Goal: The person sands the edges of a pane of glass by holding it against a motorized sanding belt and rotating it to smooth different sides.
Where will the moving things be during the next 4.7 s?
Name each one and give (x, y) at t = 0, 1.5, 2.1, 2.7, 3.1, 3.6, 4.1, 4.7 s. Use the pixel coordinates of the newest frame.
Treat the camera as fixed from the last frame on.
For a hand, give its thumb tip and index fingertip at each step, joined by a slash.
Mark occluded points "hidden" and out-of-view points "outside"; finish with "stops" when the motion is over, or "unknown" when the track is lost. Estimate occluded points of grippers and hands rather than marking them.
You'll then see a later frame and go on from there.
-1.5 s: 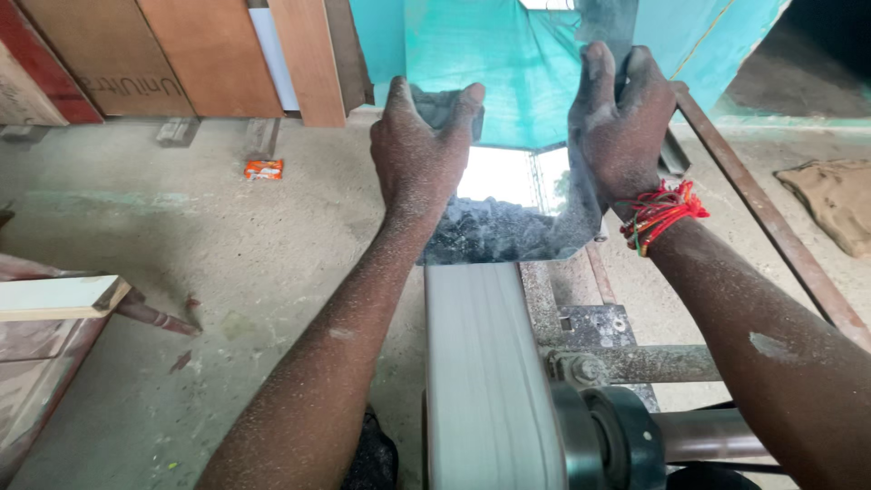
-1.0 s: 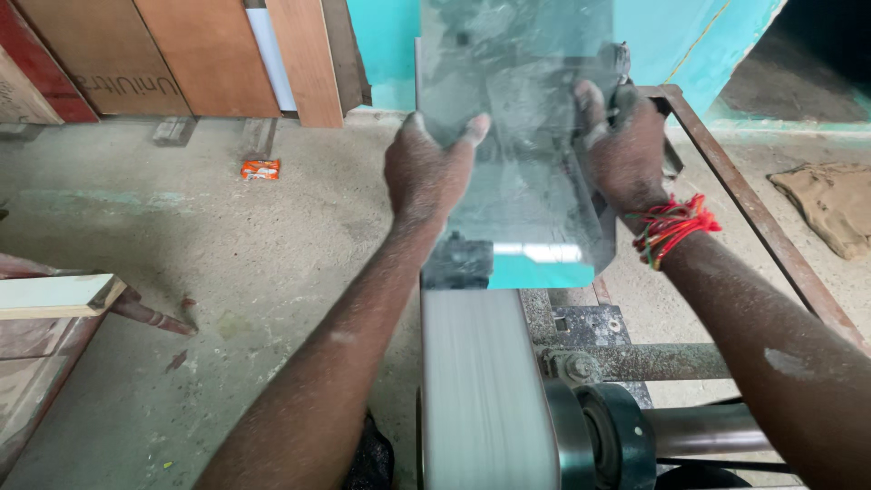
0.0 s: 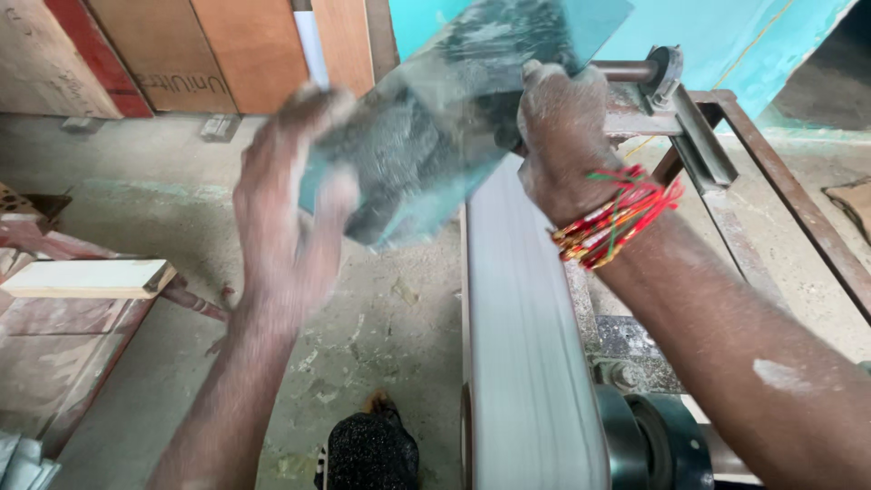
glass pane with clipped corners: (456, 109) (391, 182) (469, 180) (578, 182) (624, 178) (620, 68) (539, 91) (381, 168)
left hand: (376, 177)/(338, 115) (280, 118)/(263, 123) (361, 125)/(342, 130) (466, 128)/(435, 123) (507, 124)/(482, 132) (561, 61)/(502, 35) (612, 137)/(603, 122) (234, 76)/(213, 35)
right hand: (515, 56)/(501, 52) (499, 130)/(518, 106) (582, 133)/(600, 111) (695, 131)/(715, 108) (747, 129)/(764, 106) (690, 85)/(758, 45) (685, 65)/(614, 71) (548, 107)/(538, 97)

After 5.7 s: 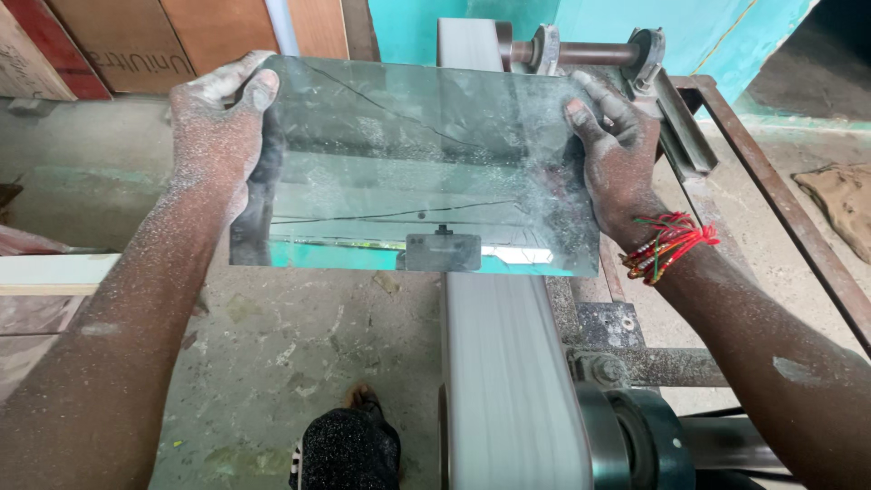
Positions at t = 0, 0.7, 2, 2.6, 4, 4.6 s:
glass pane with clipped corners: (419, 166) (505, 168) (622, 183) (555, 188) (606, 179) (608, 184)
left hand: (275, 80)/(269, 54) (365, 85)/(357, 58) (487, 111)/(477, 84) (406, 125)/(393, 99) (438, 115)/(414, 117) (450, 113)/(430, 116)
right hand: (569, 108)/(570, 79) (656, 111)/(656, 82) (764, 121)/(768, 93) (697, 115)/(695, 92) (755, 90)/(742, 70) (766, 110)/(752, 94)

